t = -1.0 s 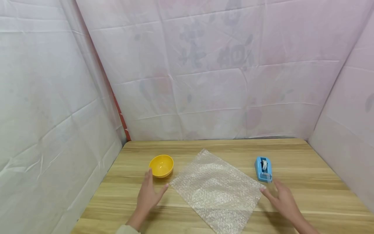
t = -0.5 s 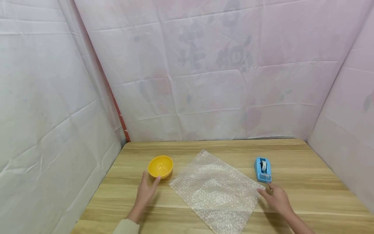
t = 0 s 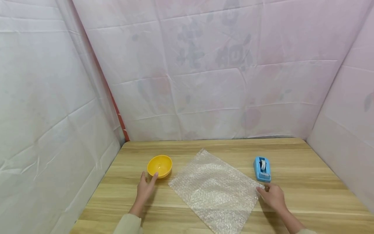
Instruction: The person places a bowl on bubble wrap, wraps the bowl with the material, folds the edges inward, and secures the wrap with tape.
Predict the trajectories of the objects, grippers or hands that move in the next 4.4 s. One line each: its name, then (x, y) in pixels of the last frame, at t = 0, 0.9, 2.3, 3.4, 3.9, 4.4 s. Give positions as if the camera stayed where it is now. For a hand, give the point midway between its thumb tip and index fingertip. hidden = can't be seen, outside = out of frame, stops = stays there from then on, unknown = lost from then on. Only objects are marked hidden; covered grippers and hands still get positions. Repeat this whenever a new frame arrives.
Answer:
yellow bowl: (160, 167) (160, 166) (162, 166) (176, 167) (180, 168) (185, 168)
left hand: (153, 174) (155, 176) (159, 176) (172, 176) (177, 176) (182, 176)

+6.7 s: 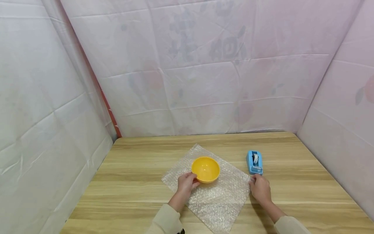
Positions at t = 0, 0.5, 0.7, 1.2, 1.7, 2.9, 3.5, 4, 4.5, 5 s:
right hand: (260, 184) (260, 183) (260, 183) (260, 184) (261, 183) (253, 181) (251, 178) (249, 177) (246, 174) (242, 171)

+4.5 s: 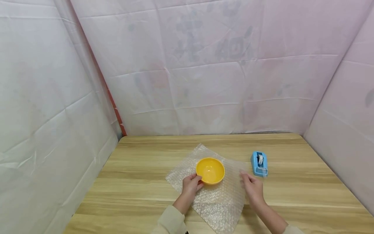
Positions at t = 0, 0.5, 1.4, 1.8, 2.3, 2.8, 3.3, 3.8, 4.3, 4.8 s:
right hand: (250, 174) (246, 172) (238, 169) (233, 169) (225, 171) (221, 173) (225, 180) (225, 185) stops

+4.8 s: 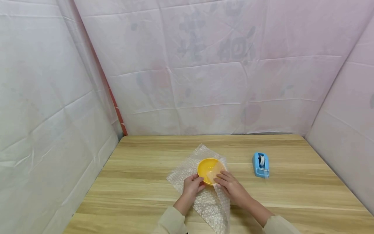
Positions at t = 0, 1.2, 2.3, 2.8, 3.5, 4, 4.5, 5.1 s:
left hand: (208, 179) (192, 171) (170, 170) (170, 172) (172, 175) (173, 177) (177, 179) (176, 175)

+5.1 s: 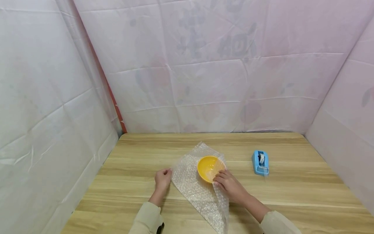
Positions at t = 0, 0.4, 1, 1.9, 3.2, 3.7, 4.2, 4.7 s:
left hand: (176, 173) (177, 171) (181, 167) (187, 163) (197, 160) (204, 160) (208, 161) (210, 163)

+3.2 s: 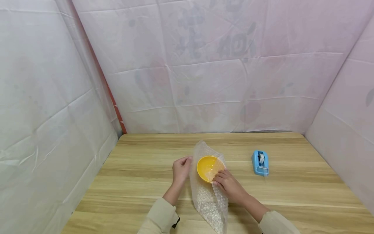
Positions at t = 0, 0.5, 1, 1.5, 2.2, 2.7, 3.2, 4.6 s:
left hand: (197, 160) (204, 160) (207, 161) (209, 163) (207, 172) (211, 176) (213, 180) (216, 181)

